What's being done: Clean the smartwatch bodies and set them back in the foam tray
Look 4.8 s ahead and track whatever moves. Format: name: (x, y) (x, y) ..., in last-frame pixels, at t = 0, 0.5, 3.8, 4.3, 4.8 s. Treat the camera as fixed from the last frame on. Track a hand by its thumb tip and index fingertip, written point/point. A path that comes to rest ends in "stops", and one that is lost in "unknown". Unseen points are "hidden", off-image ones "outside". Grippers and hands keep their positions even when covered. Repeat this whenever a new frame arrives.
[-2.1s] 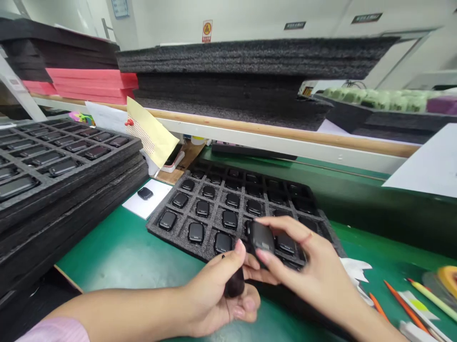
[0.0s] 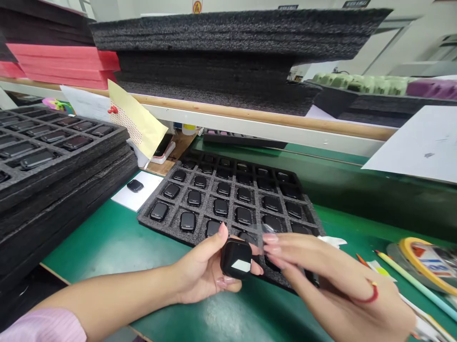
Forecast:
stack of four black smartwatch bodies: hidden hidden (258, 180) (221, 168) (268, 166)
left hand: (228, 220)/(253, 256) (235, 226)/(250, 262) unknown
right hand: (273, 256)/(265, 251) (238, 286)/(234, 248) (251, 182)/(251, 176) (217, 173)/(218, 168) (258, 169)/(259, 165)

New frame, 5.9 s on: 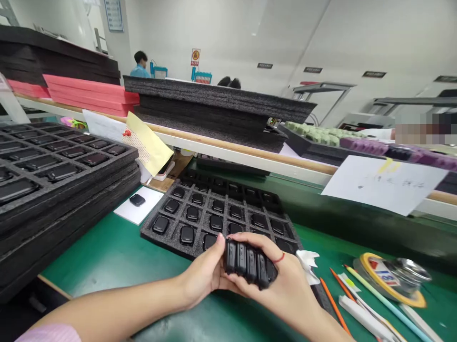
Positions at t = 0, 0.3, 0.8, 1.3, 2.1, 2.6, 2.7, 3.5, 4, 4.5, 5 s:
stack of four black smartwatch bodies: (248, 263) (254, 278) (252, 276) (249, 278) (250, 282) (250, 280) (250, 279) (246, 291) (247, 289) (253, 279) (251, 279)
left hand: (228, 233)/(246, 252) (236, 245)/(250, 258) (271, 299)/(268, 275) (275, 325)/(258, 275) (268, 323)/(268, 280) (274, 319)/(270, 282) (275, 319)/(270, 279) (268, 319)/(266, 282) (269, 314)/(273, 284) (281, 330)/(274, 284) (276, 330)/(272, 282)
right hand: (235, 267)/(232, 238) (229, 284)/(242, 237) (237, 282)/(246, 227) (234, 284)/(244, 229) (233, 287)/(249, 229) (231, 292)/(247, 228) (231, 293)/(247, 228) (228, 314)/(227, 253) (231, 306)/(235, 228) (235, 298)/(257, 229) (235, 303)/(251, 228)

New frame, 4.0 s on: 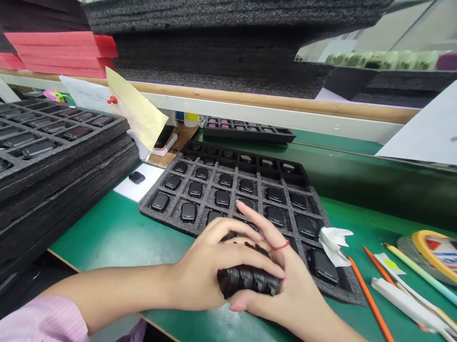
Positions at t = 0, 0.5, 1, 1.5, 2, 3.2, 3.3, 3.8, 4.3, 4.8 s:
stack of four black smartwatch bodies: (248, 277) (255, 268) (253, 267) (256, 268) (256, 269) (264, 269) (264, 266) (249, 267) (251, 284) (252, 291)
white cloth-wrapped cleaning tool: (402, 303) (402, 303) (402, 303) (402, 303) (402, 303) (402, 303) (402, 303) (402, 303) (423, 305) (307, 313)
left hand: (274, 310)/(284, 273) (290, 333)/(285, 273) (283, 329)/(283, 272) (277, 320)/(280, 262) (276, 318)/(283, 260) (272, 296)/(273, 248) (272, 303)/(272, 248) (282, 326)/(254, 249) (278, 333)/(255, 267) outside/(260, 281)
right hand: (226, 296)/(238, 204) (232, 287)/(265, 206) (231, 292)/(256, 206) (230, 296)/(261, 207) (235, 293)/(266, 205) (237, 282)/(267, 201) (238, 285)/(266, 199) (225, 273)/(250, 209) (381, 280)/(376, 265) (307, 307)/(302, 290)

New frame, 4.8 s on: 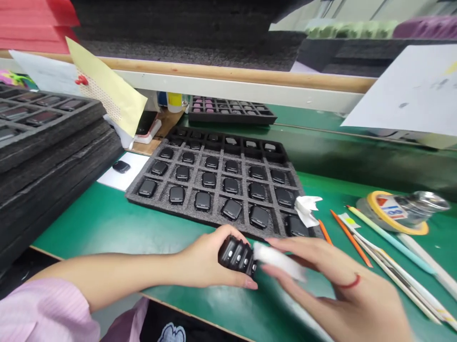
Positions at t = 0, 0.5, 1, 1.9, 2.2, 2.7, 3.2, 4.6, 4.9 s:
stack of four black smartwatch bodies: (237, 256) (232, 255) (231, 255) (239, 260) (240, 261) (237, 259) (235, 260) (244, 243) (242, 243)
white cleaning cloth: (307, 209) (307, 209) (307, 209) (306, 210) (292, 210) (223, 257) (230, 252) (256, 285) (256, 285)
white cloth-wrapped cleaning tool: (280, 263) (251, 259) (250, 258) hidden hidden (368, 248) stops
left hand: (256, 293)/(244, 247) (248, 286)/(239, 248) (246, 283)/(238, 249) (255, 298)/(245, 252) (255, 301)/(245, 252) (254, 293)/(240, 250) (258, 301)/(237, 251) (264, 295)/(261, 241) (256, 286)/(258, 242)
right hand: (280, 259)/(276, 247) (238, 255)/(232, 264) (235, 253)/(229, 261) (314, 205)/(319, 204) (286, 200)/(290, 207) (235, 248)/(227, 249) (236, 250)/(231, 253) (220, 262)/(238, 187) (219, 254)/(237, 188)

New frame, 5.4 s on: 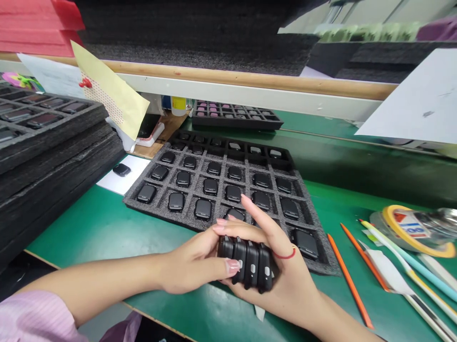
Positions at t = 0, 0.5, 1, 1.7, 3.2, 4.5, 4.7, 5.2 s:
stack of four black smartwatch bodies: (246, 263) (242, 263) (237, 261) (233, 259) (234, 270) (233, 268) (233, 267) (242, 261)
left hand: (244, 265)/(262, 242) (251, 267)/(256, 240) (239, 237)/(251, 239) (258, 271)/(256, 250) (256, 304)/(253, 250) (246, 287)/(252, 247) (251, 290)/(256, 250) (259, 318)/(250, 221)
right hand: (224, 265)/(243, 199) (223, 264)/(238, 200) (217, 263)/(236, 196) (216, 264)/(231, 204) (285, 221)/(256, 195) (256, 252)/(221, 210) (236, 283)/(220, 209) (214, 274)/(241, 196)

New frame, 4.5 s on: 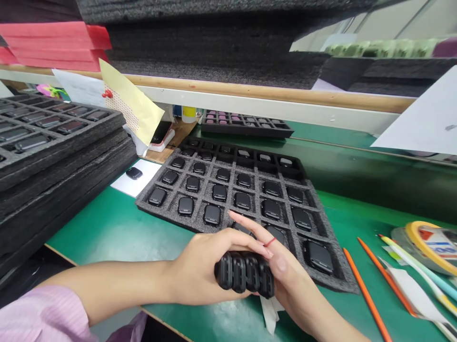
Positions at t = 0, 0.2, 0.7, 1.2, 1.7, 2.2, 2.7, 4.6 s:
stack of four black smartwatch bodies: (244, 274) (244, 273) (254, 268) (253, 264) (250, 266) (243, 273) (231, 246) (230, 253)
left hand: (257, 295)/(264, 254) (263, 298)/(268, 258) (271, 327)/(263, 228) (280, 313)/(278, 273) (277, 320)/(278, 271) (268, 303)/(274, 260) (238, 235)/(260, 237) (231, 238)/(254, 246)
right hand: (269, 259)/(231, 215) (249, 288)/(231, 214) (226, 278)/(253, 203) (236, 287)/(265, 206) (232, 284)/(257, 209) (314, 246)/(286, 199) (248, 264)/(256, 258) (251, 291)/(240, 262)

